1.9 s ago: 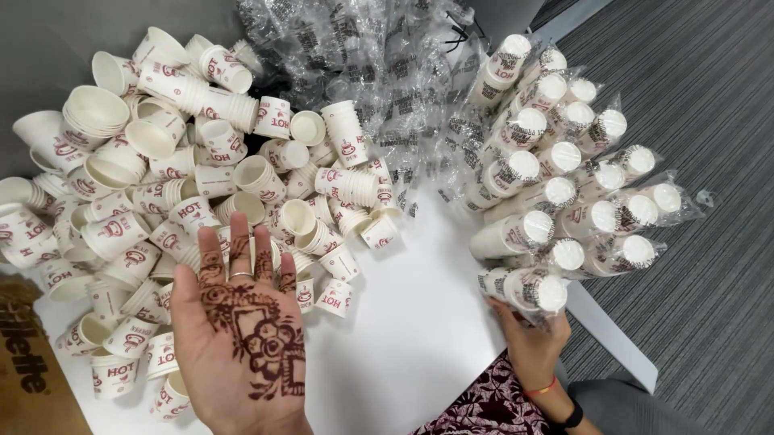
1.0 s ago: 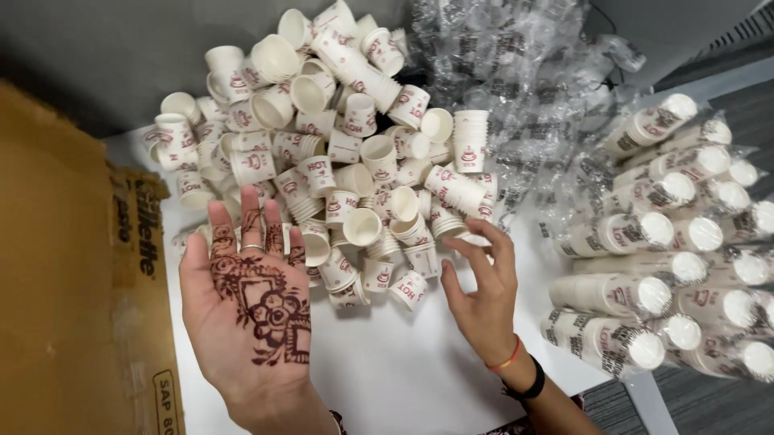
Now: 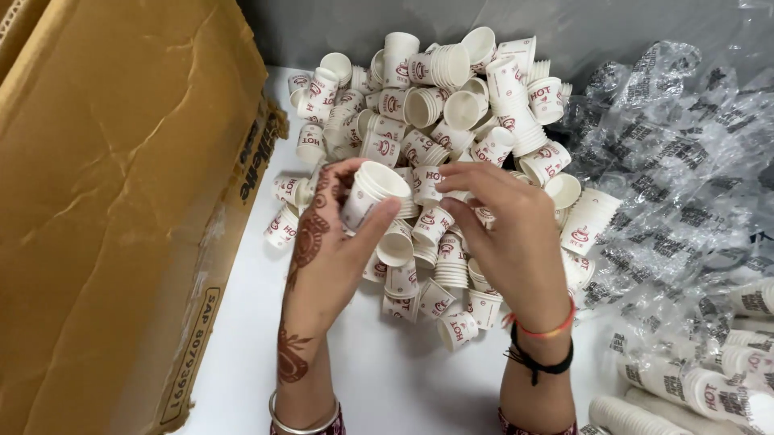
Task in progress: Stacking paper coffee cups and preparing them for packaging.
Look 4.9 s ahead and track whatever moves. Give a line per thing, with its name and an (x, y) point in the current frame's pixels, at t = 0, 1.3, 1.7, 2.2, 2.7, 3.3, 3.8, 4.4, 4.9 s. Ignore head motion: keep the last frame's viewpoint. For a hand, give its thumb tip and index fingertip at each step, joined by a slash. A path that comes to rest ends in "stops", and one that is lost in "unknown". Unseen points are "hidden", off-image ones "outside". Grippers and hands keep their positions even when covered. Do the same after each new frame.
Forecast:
tall stack of white paper cups: (374, 197) (416, 211) (368, 178) (391, 192) (416, 211) (390, 220) (388, 217) (391, 218) (404, 208)
left hand: (398, 204)/(375, 173) (441, 234)/(424, 172) (388, 181)/(354, 135) (416, 210)/(391, 149) (437, 213)/(416, 164) (426, 223)/(392, 188) (419, 228)/(390, 186) (430, 229)/(397, 184) (435, 222)/(400, 157)
right hand: (439, 210)/(434, 184) (452, 186)/(449, 178) (449, 134)/(427, 101) (479, 133)/(487, 124) (459, 194)/(448, 201) (430, 139)/(443, 88) (461, 133)/(464, 120) (503, 135)/(494, 123) (461, 202)/(463, 166)

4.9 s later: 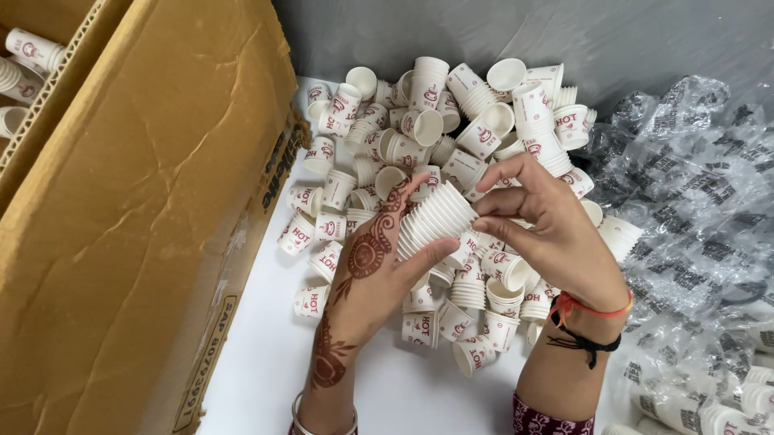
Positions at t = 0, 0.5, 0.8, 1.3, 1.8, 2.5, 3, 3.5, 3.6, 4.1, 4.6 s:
tall stack of white paper cups: (426, 226) (329, 215) (351, 216) (361, 221) (432, 245) (466, 262) (450, 264) (473, 269) (469, 265) (421, 246) (421, 267)
clear printed plastic sleeve: hidden hidden hidden hidden hidden hidden hidden (708, 198) (702, 191) (589, 150) (573, 186)
left hand: (456, 242)/(425, 177) (287, 189)/(311, 157) (320, 192)/(321, 155) (342, 193)/(315, 145) (456, 262)/(447, 210) (490, 279)/(479, 200) (478, 255)/(456, 195) (504, 264)/(484, 199) (500, 264)/(479, 199) (437, 225)/(408, 163) (431, 244)/(422, 178)
right hand: (481, 223)/(485, 190) (546, 211)/(544, 194) (518, 226)/(520, 207) (472, 224)/(458, 213) (550, 198)/(546, 178) (537, 242)/(529, 236) (723, 200)/(732, 189) (679, 200)/(710, 178) (694, 194)/(726, 176) (606, 168)/(621, 148) (631, 197)/(702, 138)

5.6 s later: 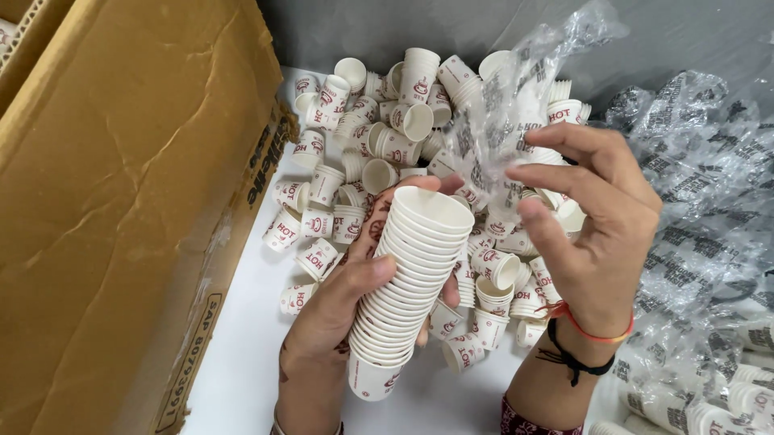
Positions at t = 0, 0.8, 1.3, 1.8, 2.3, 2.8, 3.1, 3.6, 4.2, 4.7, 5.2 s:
tall stack of white paper cups: (406, 288) (404, 276) (419, 286) (406, 274) (417, 266) (423, 247) (445, 230) (542, 231) (553, 179) (531, 162) (501, 174)
clear printed plastic sleeve: (514, 115) (505, 104) (464, 156) (462, 160) (433, 144) (413, 137) (400, 150) (413, 173) (393, 162) (372, 175) (387, 174)
left hand: (386, 257)/(429, 179) (387, 218)/(436, 178) (408, 231)/(460, 193) (394, 217)/(429, 219) (395, 212)/(425, 187) (392, 208)/(400, 162) (384, 204)/(397, 162) (414, 220)/(397, 203) (378, 209)/(381, 174) (354, 213)/(368, 185) (385, 216)/(379, 158)
right hand: (530, 189)/(519, 159) (463, 224)/(477, 182) (489, 186)/(494, 177) (500, 193)/(516, 171) (470, 241)/(510, 155) (408, 324)/(454, 152) (425, 302)/(481, 150) (445, 308)/(722, 195) (448, 214)/(708, 222) (435, 207)/(650, 176) (419, 219)/(631, 183)

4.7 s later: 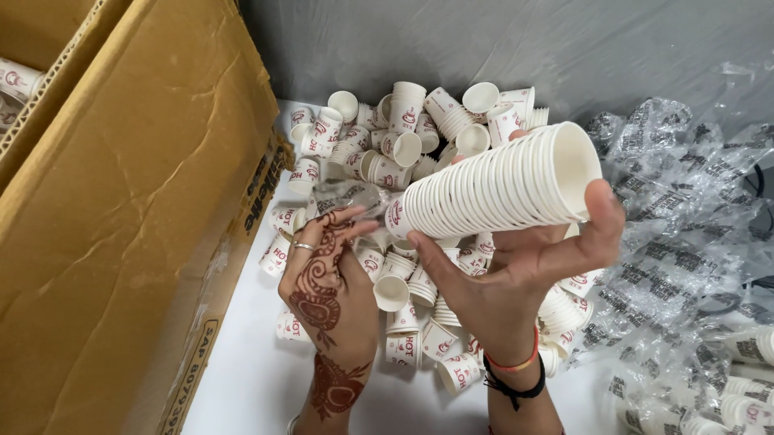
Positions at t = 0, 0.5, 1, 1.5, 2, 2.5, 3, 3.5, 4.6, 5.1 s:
tall stack of white paper cups: (496, 187) (470, 199) (449, 191) (391, 225) (381, 216) (383, 235) (397, 232) (416, 264) (420, 268) (413, 273)
clear printed plastic sleeve: (359, 203) (372, 201) (372, 231) (370, 235) (381, 228) (383, 235) (397, 234) (416, 260) (420, 268) (413, 273)
left hand: (343, 239)/(355, 212) (372, 241)/(364, 187) (405, 249)/(377, 177) (403, 261)/(370, 180) (421, 278)/(409, 198) (395, 264)/(371, 195) (393, 259)/(387, 218) (435, 274)/(410, 224) (453, 292)/(408, 248) (447, 285)/(419, 248)
right hand: (416, 230)/(589, 196) (401, 242)/(578, 202) (410, 232)/(512, 189) (417, 246)/(401, 227) (435, 265)/(391, 227) (420, 271)/(385, 233) (412, 262)/(403, 242) (443, 238)/(451, 234) (457, 277)/(444, 268) (447, 275)/(435, 259)

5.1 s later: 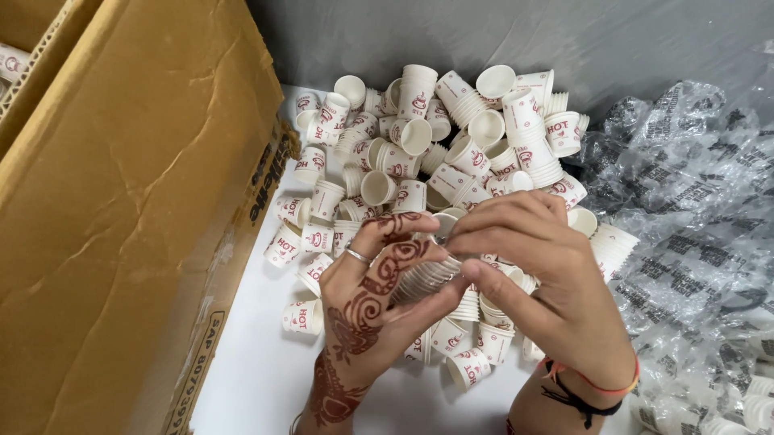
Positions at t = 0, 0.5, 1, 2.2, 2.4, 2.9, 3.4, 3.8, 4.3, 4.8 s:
tall stack of white paper cups: (429, 266) (444, 272) (444, 254) (427, 266) (430, 259) (430, 268) (550, 304) outside outside outside
clear printed plastic sleeve: (429, 266) (444, 272) (444, 254) (427, 266) (430, 259) (430, 268) (550, 304) outside outside outside
left hand: (464, 280)/(436, 239) (472, 304)/(449, 253) (464, 301)/(443, 255) (473, 294)/(440, 244) (474, 299)/(438, 246) (433, 266)/(398, 242) (411, 226)/(413, 232) (441, 241)/(411, 197) (418, 246)/(398, 198) (421, 248)/(405, 200)
right hand: (467, 269)/(453, 252) (452, 323)/(466, 288) (465, 343)/(484, 270) (434, 348)/(440, 277) (464, 327)/(464, 255) (565, 330)/(556, 233) (571, 390)/(686, 329) outside outside/(736, 430) outside

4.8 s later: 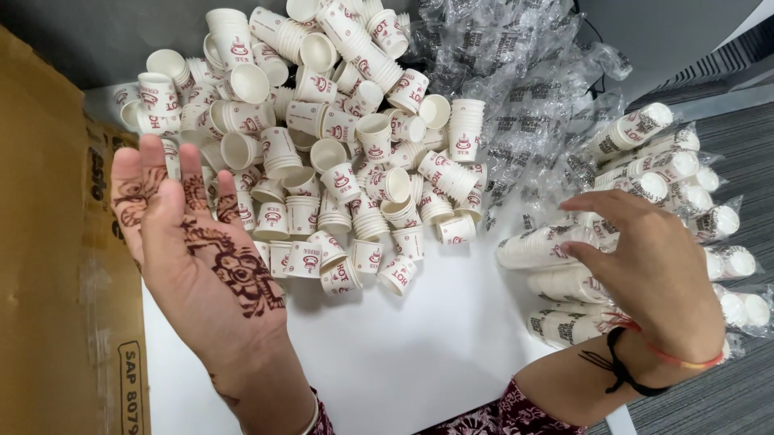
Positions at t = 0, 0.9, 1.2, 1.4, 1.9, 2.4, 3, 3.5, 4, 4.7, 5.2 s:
tall stack of white paper cups: (550, 247) (492, 253) stops
clear printed plastic sleeve: (550, 247) (492, 253) stops
short stack of white paper cups: hidden hidden (236, 185) (236, 185) (243, 163) (226, 163) (191, 181) (224, 190) (217, 173) (253, 196) (280, 195)
short stack of white paper cups: (375, 65) (375, 65) (375, 65) (375, 65) (375, 65) (375, 65) (375, 65) (375, 65) (375, 65) (368, 123) (353, 190)
left hand: (162, 191)/(127, 151) (257, 200)/(227, 183) (245, 206)/(212, 186) (248, 208)/(214, 184) (247, 201)/(221, 183) (242, 195)/(197, 162) (261, 192)/(211, 139) (309, 205)/(257, 143) (238, 163)/(215, 131) (315, 201)/(267, 166) (322, 208)/(274, 163)
right hand: (564, 247)/(568, 208) (285, 225)/(235, 177) (268, 206)/(215, 156) (254, 196)/(212, 157) (266, 146)/(248, 134) (260, 131)/(245, 121) (292, 133)/(269, 71) (262, 204)/(216, 93) (360, 74)/(367, 37) (347, 122)/(329, 57) (337, 206)/(283, 139)

